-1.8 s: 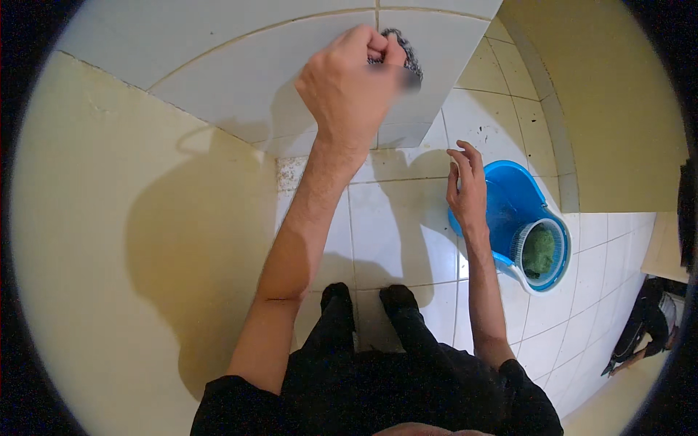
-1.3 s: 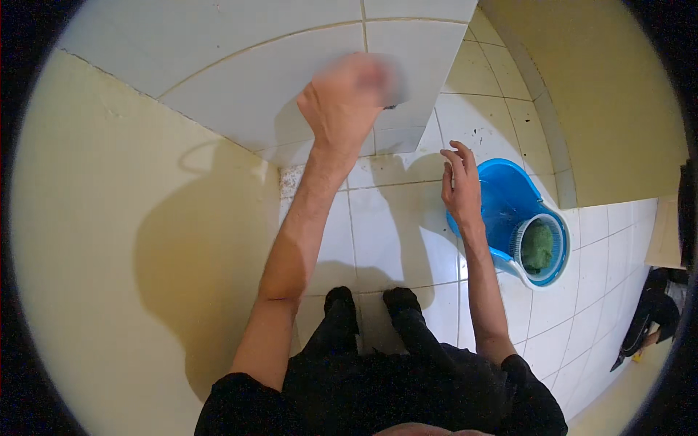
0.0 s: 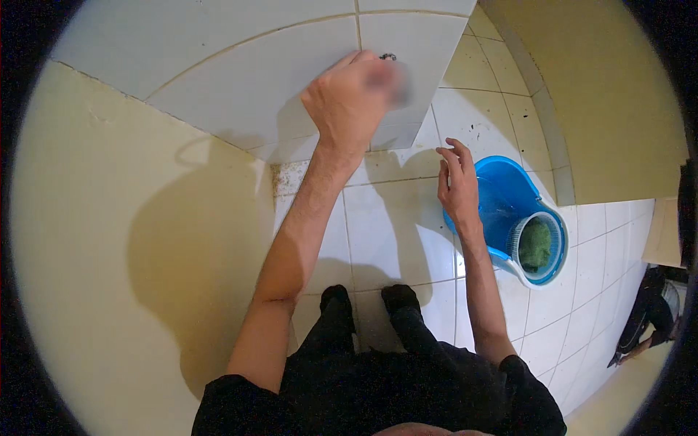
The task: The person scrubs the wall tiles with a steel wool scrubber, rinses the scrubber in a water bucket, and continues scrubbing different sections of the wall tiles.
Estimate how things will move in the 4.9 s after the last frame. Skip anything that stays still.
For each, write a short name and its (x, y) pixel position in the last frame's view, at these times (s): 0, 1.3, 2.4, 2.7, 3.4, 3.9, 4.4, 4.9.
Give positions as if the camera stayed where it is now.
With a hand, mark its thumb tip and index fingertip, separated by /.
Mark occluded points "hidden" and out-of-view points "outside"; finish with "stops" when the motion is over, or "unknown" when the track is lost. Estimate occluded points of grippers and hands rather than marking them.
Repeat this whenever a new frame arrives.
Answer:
steel wool scrubber: (392, 81) (392, 91) (405, 79) (402, 78) (405, 80) (406, 85) (409, 89) (416, 85)
left hand: (390, 67)/(377, 76) (383, 75)/(375, 85) (405, 68)/(394, 76) (403, 67)/(390, 76) (407, 68)/(395, 76) (404, 70)/(395, 77) (409, 73)/(398, 81) (416, 74)/(407, 81)

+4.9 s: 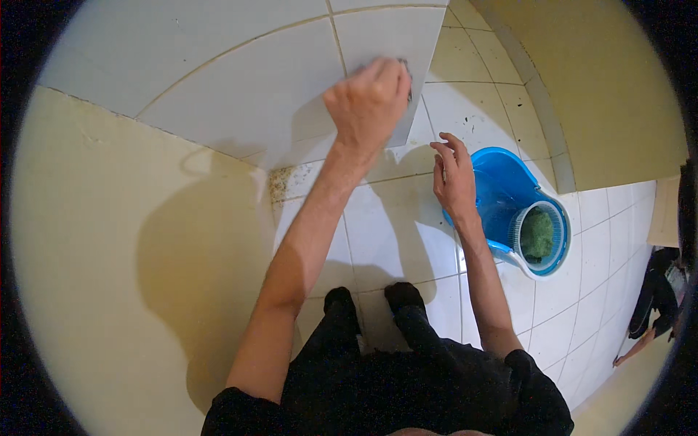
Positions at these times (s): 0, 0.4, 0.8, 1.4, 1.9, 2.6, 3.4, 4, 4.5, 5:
steel wool scrubber: (402, 82) (396, 79) (399, 95) (398, 92) (400, 87) (396, 97) (413, 85) (414, 68) (420, 73) (422, 88)
left hand: (402, 70)/(393, 79) (399, 71)/(389, 80) (398, 81)/(389, 90) (399, 79)/(390, 89) (397, 76)/(391, 86) (398, 85)/(390, 91) (407, 66)/(402, 78) (409, 57)/(402, 67) (419, 60)/(410, 67) (423, 74)/(414, 79)

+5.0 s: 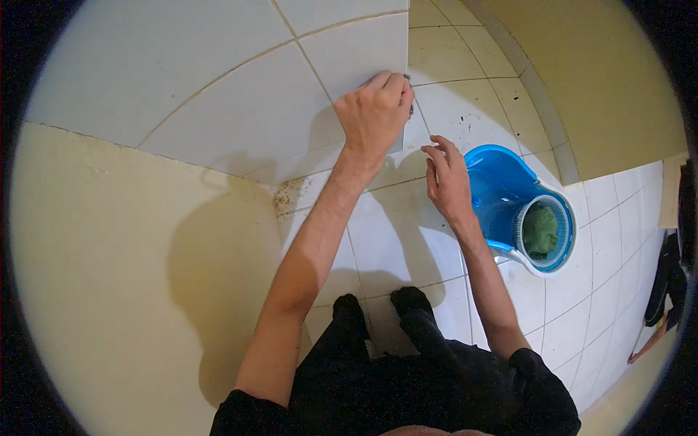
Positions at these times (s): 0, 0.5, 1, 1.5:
steel wool scrubber: (406, 95) (398, 91) (391, 72) (368, 54)
left hand: (406, 80)/(397, 86) (395, 76)/(387, 87) (384, 58)/(376, 71) (365, 40)/(355, 57)

